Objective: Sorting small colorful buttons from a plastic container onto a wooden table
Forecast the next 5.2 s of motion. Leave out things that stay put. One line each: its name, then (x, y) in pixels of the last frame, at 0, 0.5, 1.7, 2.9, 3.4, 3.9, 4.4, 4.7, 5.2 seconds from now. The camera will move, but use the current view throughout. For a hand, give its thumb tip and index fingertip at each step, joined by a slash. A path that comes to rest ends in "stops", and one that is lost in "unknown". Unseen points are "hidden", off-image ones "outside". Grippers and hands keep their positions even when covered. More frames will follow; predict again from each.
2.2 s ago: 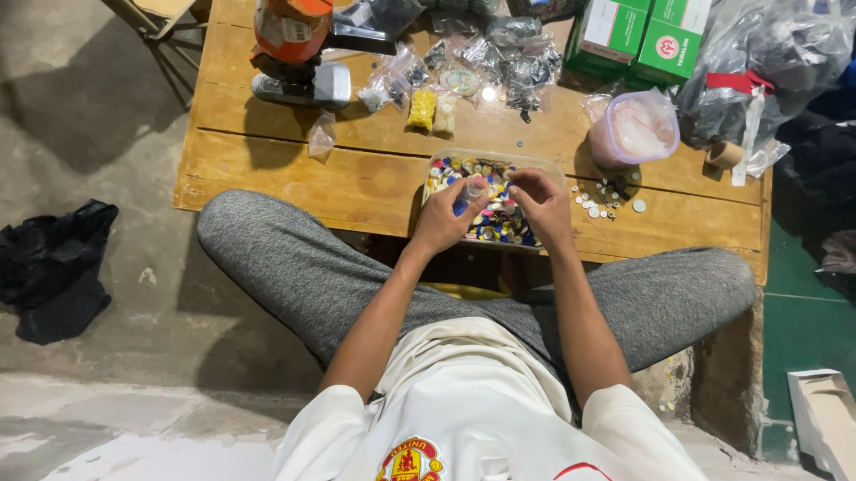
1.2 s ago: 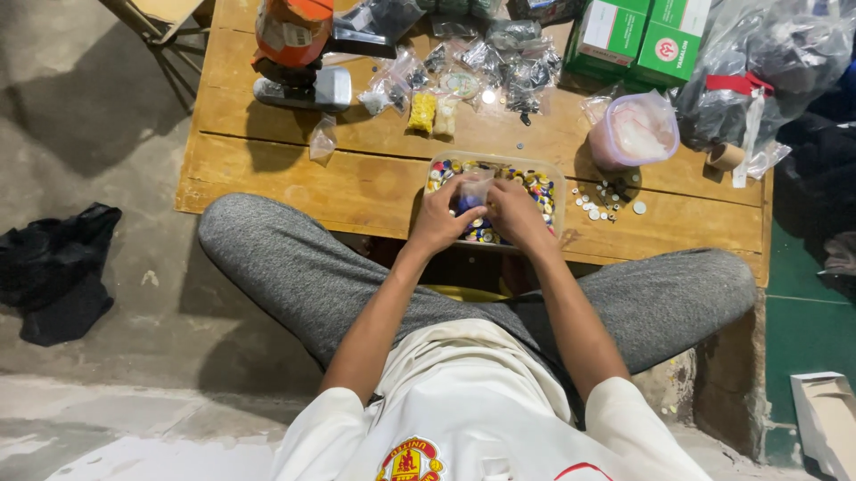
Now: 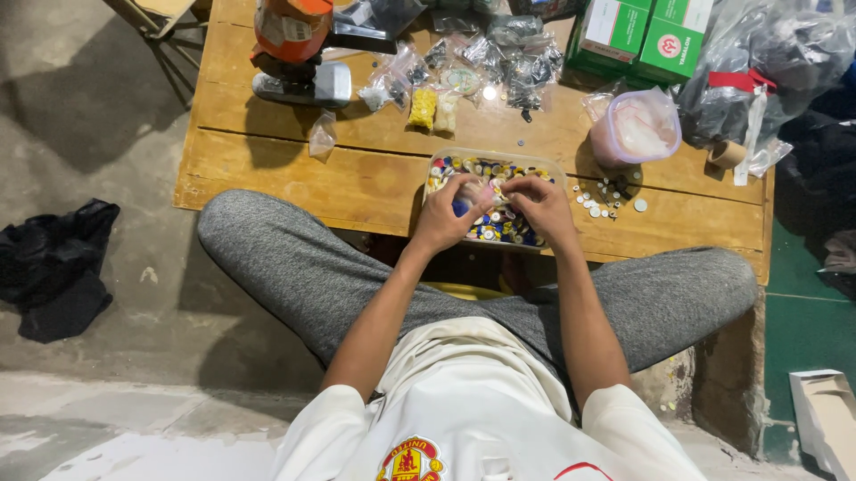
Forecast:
left hand: (492, 207)/(480, 180) (495, 207)/(491, 187) (486, 222)/(489, 186) (494, 219)/(486, 196) (485, 218)/(485, 200) (487, 218)/(488, 199) (487, 221)/(490, 172) (497, 210)/(488, 177) (490, 190)/(474, 173)
right hand: (507, 199)/(501, 186) (506, 192)/(509, 179) (499, 195)/(500, 187) (493, 194)/(492, 187) (495, 193)/(496, 191) (496, 193)/(495, 191) (486, 198)/(486, 195) (502, 189)/(502, 187) (522, 186)/(529, 175)

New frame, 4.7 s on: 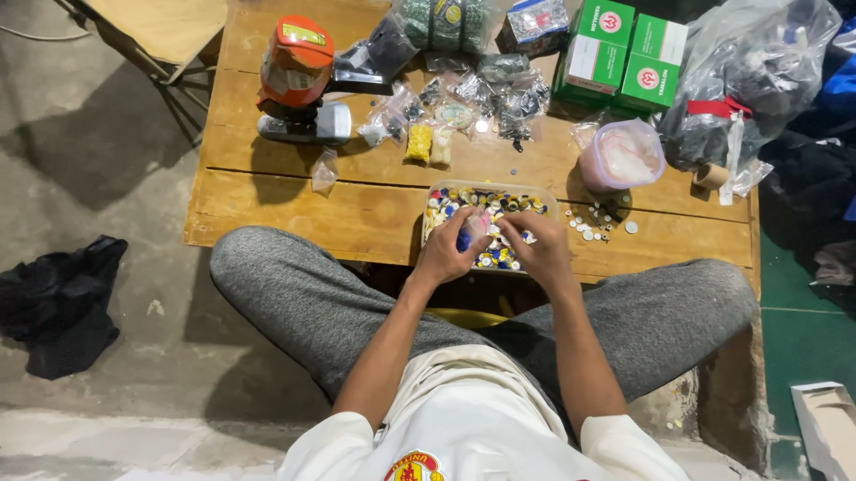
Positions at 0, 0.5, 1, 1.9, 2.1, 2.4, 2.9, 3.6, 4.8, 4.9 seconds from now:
left hand: (494, 241)/(483, 211) (486, 223)/(471, 206) (485, 219)/(469, 203) (491, 220)/(478, 198) (489, 222)/(476, 198) (488, 224)/(474, 201) (488, 224)/(473, 200) (488, 228)/(476, 203) stops
right hand: (497, 222)/(497, 221) (516, 215)/(522, 205) (485, 239)/(490, 211) (498, 229)/(493, 197) (505, 223)/(498, 196) (501, 217)/(497, 191) (514, 224)/(503, 203) (503, 215)/(498, 206) (495, 222)/(494, 202) (495, 225)/(484, 212)

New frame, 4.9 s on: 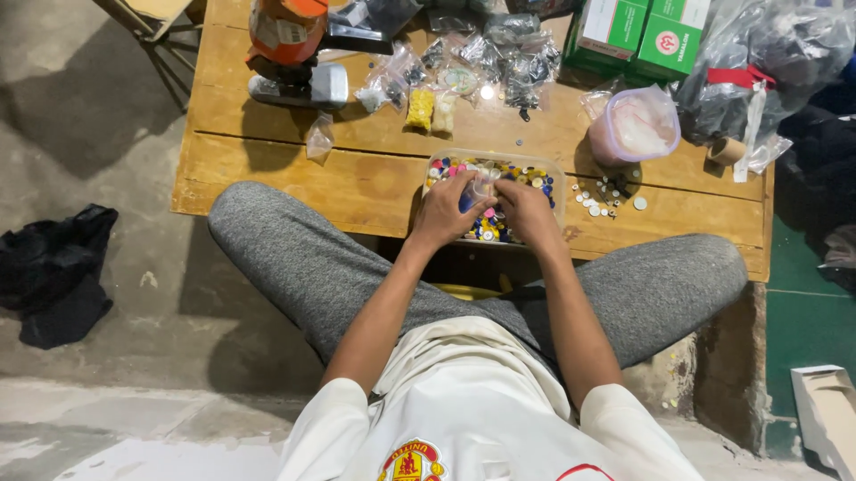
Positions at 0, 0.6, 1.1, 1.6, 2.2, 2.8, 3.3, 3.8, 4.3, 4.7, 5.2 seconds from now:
right hand: (497, 199)/(487, 185) (509, 190)/(505, 174) (506, 194)/(505, 178) (507, 197)/(503, 183) (503, 189)/(503, 176) (500, 183)/(504, 183) (499, 186)/(505, 175) (478, 221)/(484, 196) (511, 193)/(500, 178) (520, 187)/(512, 175) (524, 185)/(515, 167)

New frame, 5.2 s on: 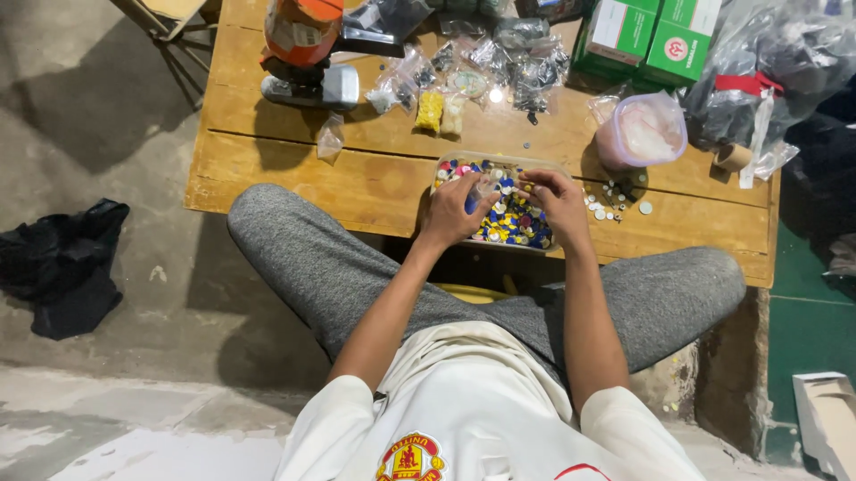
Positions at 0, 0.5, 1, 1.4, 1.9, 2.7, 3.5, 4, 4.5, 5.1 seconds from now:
right hand: (531, 187)/(523, 170) (504, 189)/(503, 179) (511, 189)/(508, 180) (505, 188)/(503, 180) (496, 206)/(486, 194) (510, 183)/(516, 176) (526, 180)/(522, 173) (502, 202)/(498, 191) (506, 199)/(499, 188) (503, 190)/(504, 181)

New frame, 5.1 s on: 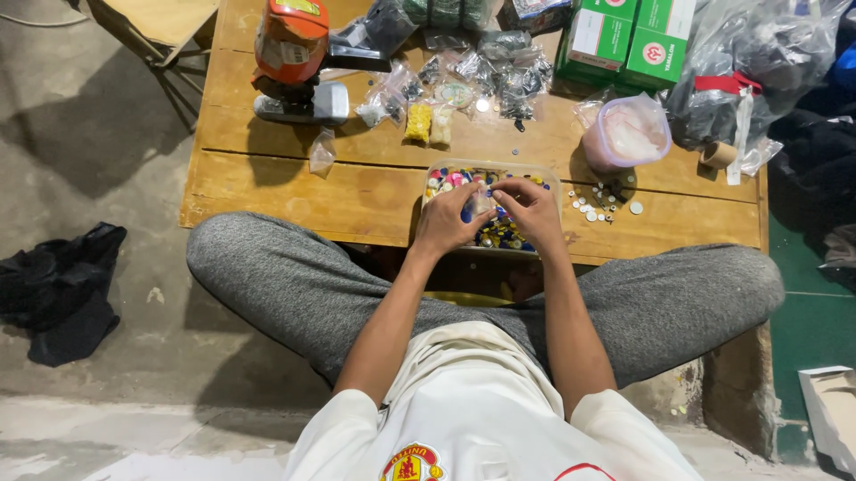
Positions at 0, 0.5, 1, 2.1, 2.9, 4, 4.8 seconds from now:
right hand: (492, 194)/(493, 185) (496, 216)/(492, 204) (500, 202)/(499, 193) (510, 183)/(508, 175) (514, 193)/(502, 180) (512, 191)/(501, 177) (504, 198)/(505, 182)

